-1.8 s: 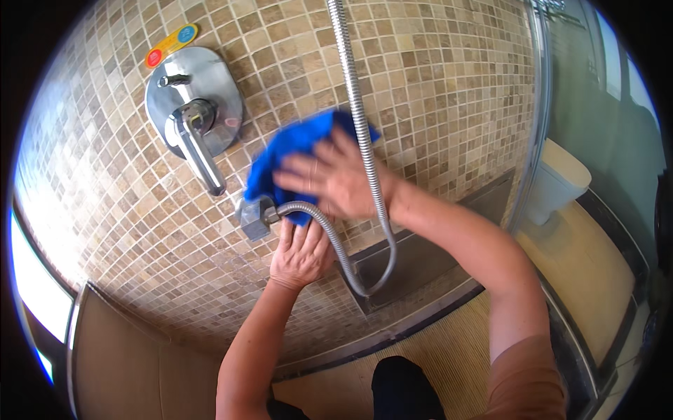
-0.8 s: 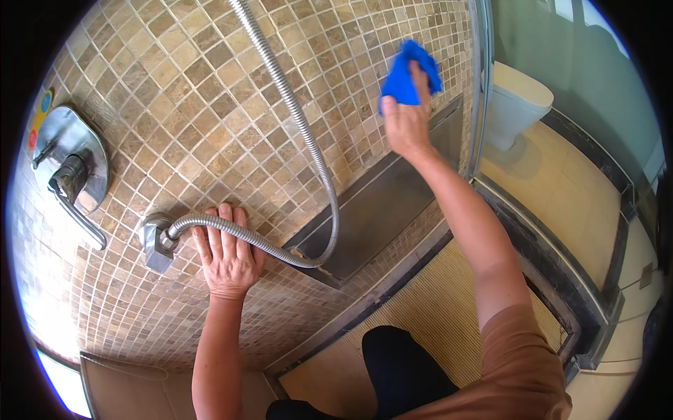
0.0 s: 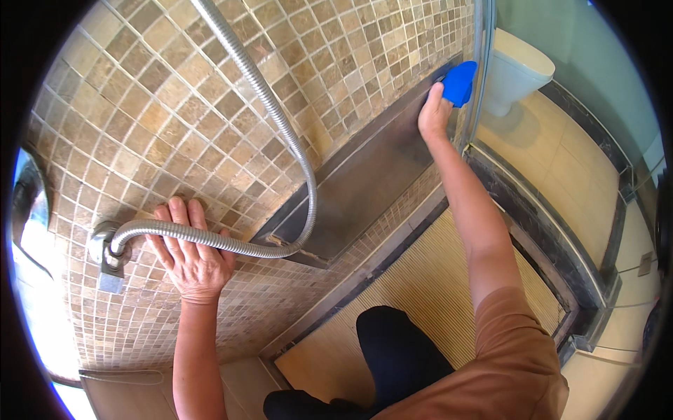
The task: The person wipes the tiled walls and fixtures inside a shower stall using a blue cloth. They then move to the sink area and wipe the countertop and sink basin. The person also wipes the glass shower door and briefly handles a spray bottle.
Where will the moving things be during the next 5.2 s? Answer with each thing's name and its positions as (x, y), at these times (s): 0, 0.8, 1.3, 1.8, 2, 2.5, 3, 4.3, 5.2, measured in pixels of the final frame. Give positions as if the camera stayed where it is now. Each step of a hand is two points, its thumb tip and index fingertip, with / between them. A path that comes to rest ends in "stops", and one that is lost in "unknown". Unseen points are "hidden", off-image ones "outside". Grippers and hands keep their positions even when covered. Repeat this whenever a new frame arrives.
blue cloth: (459, 83) (376, 216) (452, 154) (414, 210) (380, 250) (307, 288) (366, 235) (321, 292) (299, 322)
left hand: (221, 229)/(189, 199) (214, 231)/(181, 203) (213, 235)/(178, 207) (211, 233)/(175, 204) (215, 226)/(182, 192) (222, 222)/(198, 190) (223, 226)/(200, 195) (230, 217)/(210, 184) (314, 360)/(297, 348)
right hand: (435, 85)/(443, 79) (381, 211)/(366, 212) (450, 145)/(437, 147) (416, 195)/(401, 198) (381, 233)/(366, 234) (311, 281)/(303, 274) (362, 229)/(359, 227) (316, 291)/(315, 286) (310, 297)/(300, 304)

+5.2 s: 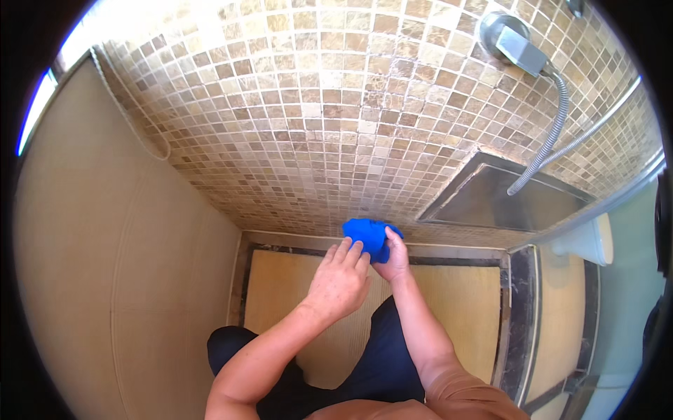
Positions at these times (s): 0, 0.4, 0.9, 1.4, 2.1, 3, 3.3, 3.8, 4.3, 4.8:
blue cloth: (369, 237) (372, 275) (356, 387) outside outside hidden hidden hidden (614, 73) (613, 110)
flexible metal shower hose: (599, 124) (599, 124) (599, 124) (599, 124) (599, 124) (602, 82) hidden hidden hidden hidden
left hand: (363, 281)/(361, 256) (354, 279)/(352, 257) (327, 359)/(322, 350) outside (602, 177)/(581, 152) unknown
right hand: (387, 227)/(368, 225) (373, 279)/(369, 267) (356, 393)/(354, 383) outside/(417, 419) outside unknown

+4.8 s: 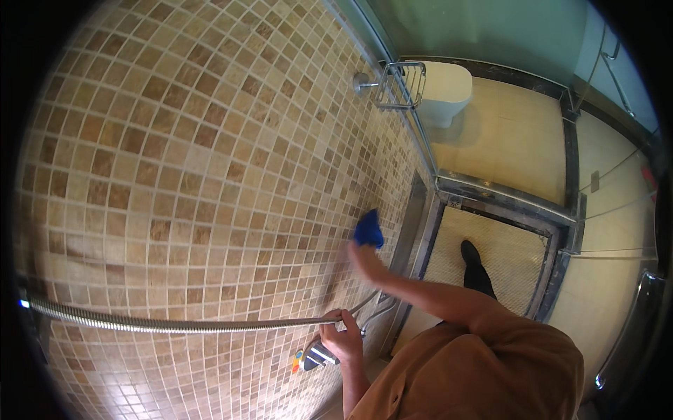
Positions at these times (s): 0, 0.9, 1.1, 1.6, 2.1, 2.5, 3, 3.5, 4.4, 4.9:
blue cloth: (368, 230) (386, 168) (413, 147) (398, 132) (411, 144) (417, 164) (384, 102) (321, 146) (286, 41) (107, 94)
flexible metal shower hose: (289, 322) (282, 322) (281, 314) (280, 324) (275, 325) (273, 313) (276, 326) (273, 325) (271, 287) (285, 274)
left hand: (342, 311)/(341, 312) (308, 300)/(318, 301) (305, 286)/(317, 287) (301, 304)/(311, 307) (298, 306)/(307, 307) (299, 300)/(310, 302) (300, 302)/(312, 305) (306, 297)/(315, 298) (323, 278)/(327, 282) (327, 274)/(325, 277)
right hand: (343, 246)/(348, 236) (368, 185)/(369, 187) (400, 150)/(396, 158) (385, 144)/(385, 142) (400, 149)/(408, 144) (404, 164)/(404, 173) (372, 130)/(377, 112) (322, 192)/(310, 157) (255, 102)/(261, 61) (128, 179)/(97, 135)

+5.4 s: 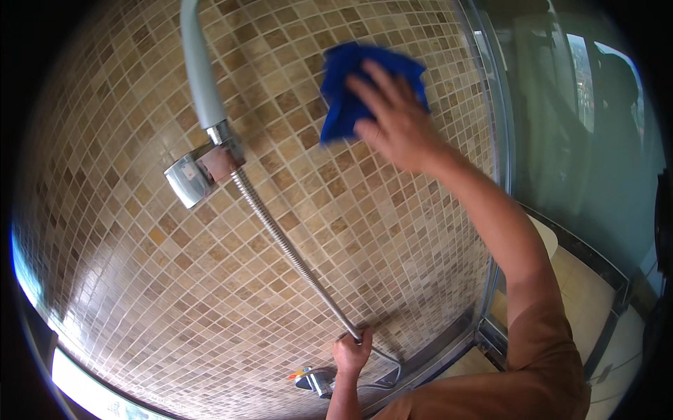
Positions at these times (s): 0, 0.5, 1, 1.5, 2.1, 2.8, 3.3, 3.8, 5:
blue cloth: (368, 88) (432, 172) (286, 56) (463, 50) (487, 196) (300, 114) (318, 213) (303, 212) (321, 50)
flexible metal shower hose: (338, 313) (325, 323) (320, 330) (317, 334) (329, 330) (347, 313) (384, 313) (382, 312) (358, 315)
white handheld shower head: (198, 58) (198, 58) (198, 58) (198, 58) (198, 58) (198, 58) (198, 58) (198, 58) (199, 19)
left hand: (368, 331)/(364, 336) (361, 331)/(363, 338) (358, 331)/(363, 337) (357, 332)/(362, 339) (360, 330)/(367, 338) (370, 327)/(370, 332) (401, 356)/(391, 354) (408, 382)/(404, 380) (184, 99)/(160, 111)
right hand: (355, 129)/(352, 83) (414, 209)/(412, 174) (290, 96)/(268, 52) (436, 76)/(446, 41) (453, 200)/(466, 194) (293, 179)/(286, 141) (349, 219)/(305, 213) (336, 229)/(294, 218) (312, 97)/(306, 43)

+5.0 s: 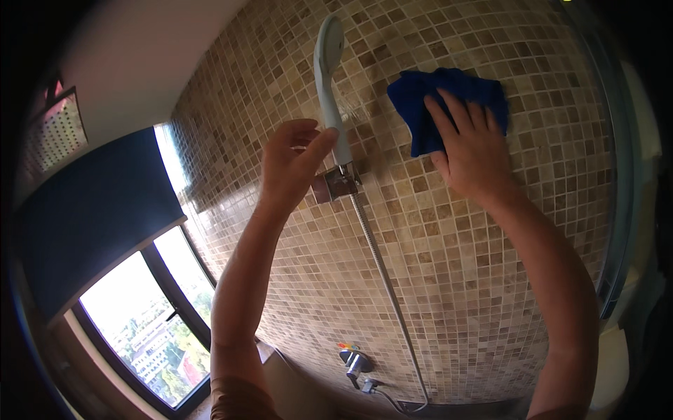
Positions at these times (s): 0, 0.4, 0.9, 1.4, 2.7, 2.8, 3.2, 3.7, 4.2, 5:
blue cloth: (447, 107) (440, 110) (439, 112) (439, 113) (444, 108) (443, 110) (442, 109) (449, 106) (419, 84) (536, 113)
white handheld shower head: (327, 89) (322, 83) (322, 86) (312, 88) (299, 96) stops
left hand: (327, 135)/(315, 131) (337, 136)/(324, 139) (331, 138)/(326, 145) (321, 136)/(330, 142) (322, 141)/(340, 136) (328, 144)/(342, 138) (330, 138)/(342, 141) (335, 146)/(344, 141) (318, 207)/(293, 178) (319, 207)/(293, 178)
right hand: (436, 147)/(432, 100) (428, 151)/(429, 103) (426, 154)/(428, 106) (427, 154)/(428, 106) (434, 150)/(429, 104) (434, 150)/(429, 104) (434, 151)/(429, 104) (445, 142)/(436, 102) (416, 114)/(406, 85) (515, 146)/(525, 107)

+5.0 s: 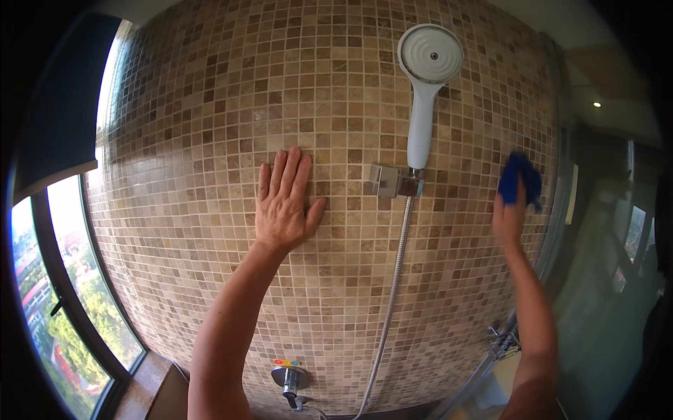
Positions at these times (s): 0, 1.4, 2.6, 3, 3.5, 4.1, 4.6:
blue cloth: (519, 181) (342, 67) (314, 226) (326, 338) outside outside (278, 416)
left hand: (319, 198)/(303, 155) (309, 275)/(296, 236) (296, 315)/(286, 278) (272, 418)/(263, 399) outside outside outside/(263, 416)
right hand: (497, 196)/(512, 174) (287, 86)/(325, 57) (298, 258)/(295, 219) (322, 354)/(313, 342) outside outside (292, 416)/(286, 418)

